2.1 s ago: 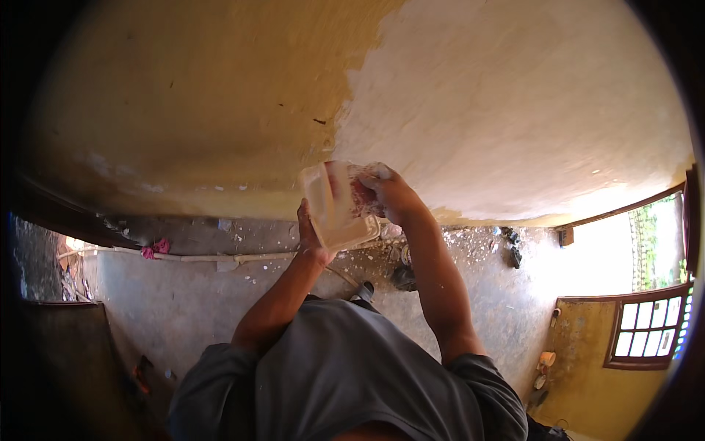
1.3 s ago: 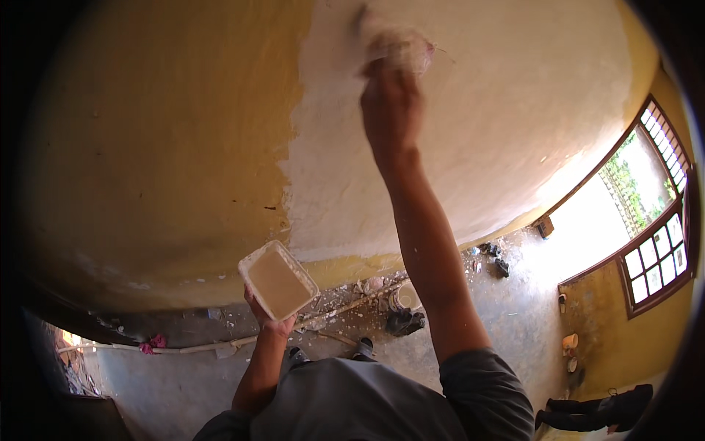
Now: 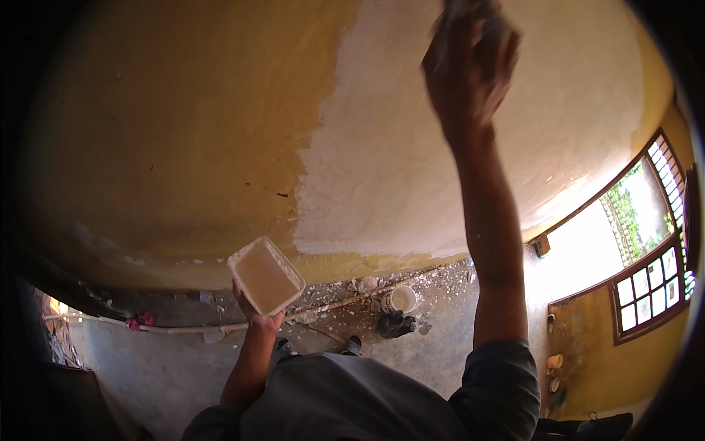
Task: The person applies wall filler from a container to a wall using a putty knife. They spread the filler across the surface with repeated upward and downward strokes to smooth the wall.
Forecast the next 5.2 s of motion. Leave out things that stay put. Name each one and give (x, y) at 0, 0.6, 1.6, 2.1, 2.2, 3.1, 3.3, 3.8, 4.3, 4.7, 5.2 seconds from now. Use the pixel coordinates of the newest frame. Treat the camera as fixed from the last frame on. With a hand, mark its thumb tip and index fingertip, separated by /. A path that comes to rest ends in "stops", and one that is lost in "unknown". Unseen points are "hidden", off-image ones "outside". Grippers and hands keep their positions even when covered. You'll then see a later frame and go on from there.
rectangular plastic filler container: (267, 276) (258, 276) (257, 273) (257, 274) (258, 274) (254, 277) stops
wide putty knife: (471, 20) (491, 33) (376, 197) (434, 61) (414, 56) (367, 145) (370, 199) (365, 144) (373, 142) (380, 141) (352, 205)
left hand: (234, 280)/(254, 262) (228, 278)/(250, 262) (224, 279)/(245, 261) (225, 275)/(248, 260) (226, 275)/(249, 260) (223, 281)/(245, 264) stops
right hand: (447, 15)/outside (492, 32)/(497, 28) (390, 187)/(385, 177) (440, 62)/(443, 54) (418, 66)/(421, 54) (349, 166)/(348, 145) (363, 206)/(368, 195) (386, 126)/(378, 128) (442, 31)/(442, 8) (368, 162)/(361, 140) (347, 218)/(345, 200)

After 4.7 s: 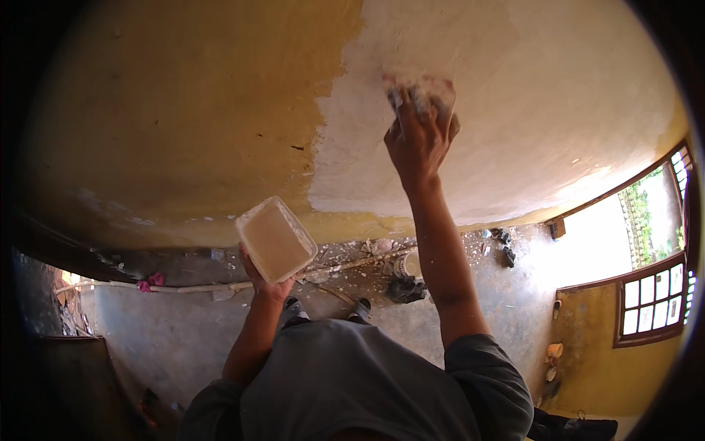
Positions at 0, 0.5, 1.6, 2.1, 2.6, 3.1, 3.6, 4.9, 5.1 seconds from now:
rectangular plastic filler container: (277, 239) (273, 243) (273, 237) (277, 236) (283, 232) (308, 234) (312, 217) (295, 227) (288, 225)
wide putty knife: (420, 95) (383, 163) (390, 130) (364, 185) (301, 214) (313, 219) (362, 206) (411, 162) (420, 155)
left hand: (243, 243)/(267, 228) (239, 246)/(263, 227) (238, 239)/(264, 221) (244, 236)/(267, 220) (248, 231)/(277, 210) (277, 227)/(307, 213) (277, 210)/(307, 194) (257, 220)/(286, 207) (251, 218)/(277, 204)
right hand: (405, 117)/(400, 92) (377, 177)/(376, 157) (388, 138)/(389, 117) (368, 191)/(370, 176) (306, 200)/(319, 188) (310, 218)/(318, 201) (377, 193)/(377, 187) (522, 48)/(511, 43) (430, 152)/(417, 155)

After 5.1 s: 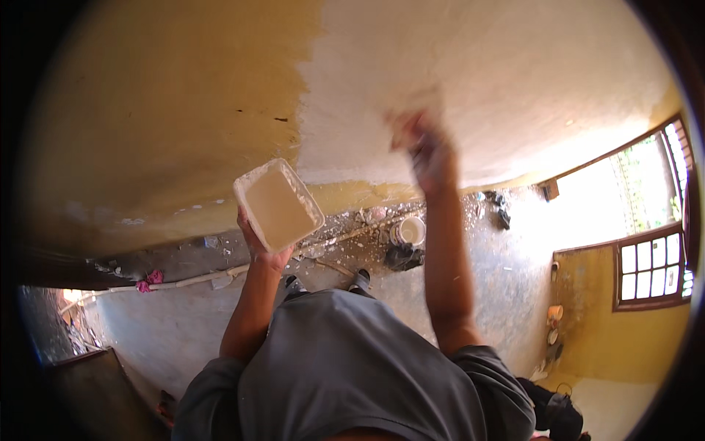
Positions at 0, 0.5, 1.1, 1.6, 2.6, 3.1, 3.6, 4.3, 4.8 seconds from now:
rectangular plastic filler container: (279, 205) (263, 211) (273, 212) (273, 217) (273, 217) (263, 221) (272, 215) (264, 221) (265, 220)
wide putty knife: (416, 119) (381, 122) (497, 27) (387, 154) (430, 106) (356, 134) (360, 144) (364, 155) (370, 163)
left hand: (238, 202)/(265, 184) (225, 212)/(253, 194) (232, 211)/(260, 192) (234, 219)/(262, 202) (236, 223)/(264, 202) (226, 226)/(250, 205) (232, 216)/(262, 197) (225, 228)/(253, 206) (228, 224)/(254, 203)
right hand: (426, 116)/(412, 120) (388, 107)/(385, 111) (503, 35)/(486, 27) (395, 151)/(389, 147) (441, 104)/(426, 102) (362, 127)/(360, 130) unknown

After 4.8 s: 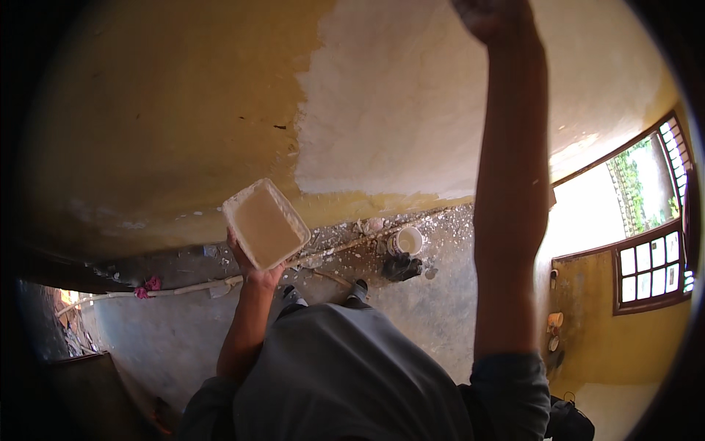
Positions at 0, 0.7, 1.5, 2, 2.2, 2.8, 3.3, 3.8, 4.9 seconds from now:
rectangular plastic filler container: (266, 224) (268, 225) (275, 223) (275, 219) (270, 219) (262, 222) (270, 223) (302, 217) (339, 197)
wide putty knife: (366, 171) (373, 183) (447, 110) (433, 122) (425, 129) (348, 170) (397, 72) (319, 197) (364, 184)
left hand: (229, 226)/(255, 208) (230, 227)/(257, 208) (237, 223)/(263, 207) (237, 220)/(263, 202) (236, 220)/(263, 202) (226, 225)/(251, 207) (235, 221)/(260, 204) (265, 212)/(295, 198) (301, 185)/(330, 174)
right hand: outside (377, 187)/(376, 185) (458, 100)/(450, 104) (603, 11)/outside (465, 118)/(441, 119) (357, 167)/(348, 165) (418, 73)/(410, 75) (328, 181)/(338, 177) (380, 166)/(378, 168)

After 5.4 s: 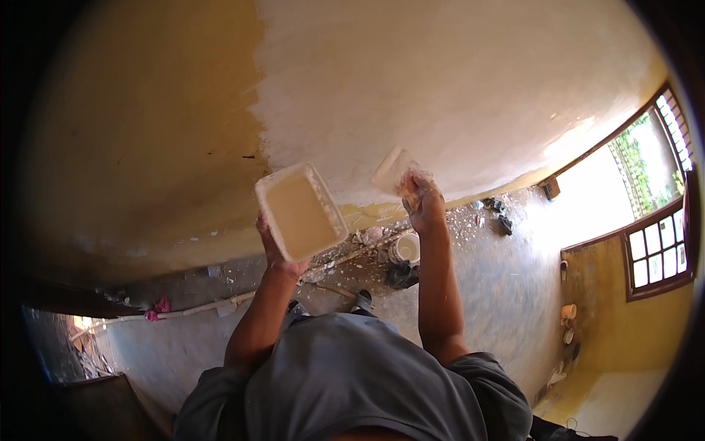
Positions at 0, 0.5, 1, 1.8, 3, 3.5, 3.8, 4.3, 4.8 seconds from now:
rectangular plastic filler container: (301, 213) (279, 226) (278, 229) (271, 234) (274, 241) (309, 258) (317, 259) (304, 245) (286, 230)
wide putty knife: (399, 174) (419, 142) (411, 150) (400, 161) (445, 98) (432, 79) (433, 99) (374, 148) (363, 179)
left hand: (260, 209)/(289, 192) (243, 226)/(269, 209) (244, 226)/(273, 209) (236, 236)/(262, 219) (238, 241)/(261, 224) (275, 254)/(301, 240) (283, 254)/(309, 242) (271, 241)/(296, 226) (246, 231)/(274, 210)
right hand: (414, 175)/(411, 173) (427, 133)/(425, 134) outside (408, 156)/(401, 155) (461, 107)/(456, 106) (436, 89)/(439, 86) (449, 101)/(446, 104) (392, 151)/(391, 142) (371, 177)/(373, 170)

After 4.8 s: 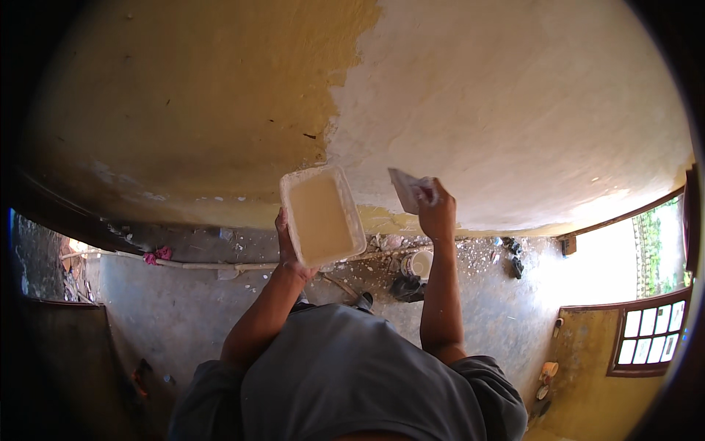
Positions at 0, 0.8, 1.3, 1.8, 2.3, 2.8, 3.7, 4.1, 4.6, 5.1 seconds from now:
rectangular plastic filler container: (322, 216) (323, 215) (320, 213) (322, 212) (323, 211) (325, 215) (341, 221) (352, 217) (346, 207) (337, 221)
wide putty knife: (409, 190) (399, 180) (393, 190) (382, 190) (381, 194) (397, 178) (348, 211) (364, 205) (451, 196) (491, 169)
left hand: (282, 206)/(315, 193) (282, 205)/(317, 192) (279, 202)/(315, 188) (281, 201)/(316, 187) (283, 200)/(318, 186) (285, 204)/(320, 193) (308, 203)/(352, 197) (319, 196)/(362, 194) (308, 190)/(338, 181) (303, 203)/(332, 195)
right hand: (417, 189)/(421, 183) (408, 173)/(412, 170) (400, 194)/(399, 187) (395, 197)/(391, 190) (392, 204)/(390, 199) (421, 182)/(418, 177) (350, 206)/(352, 202) (376, 199)/(377, 196) (467, 199)/(463, 194) (504, 163)/(500, 156)

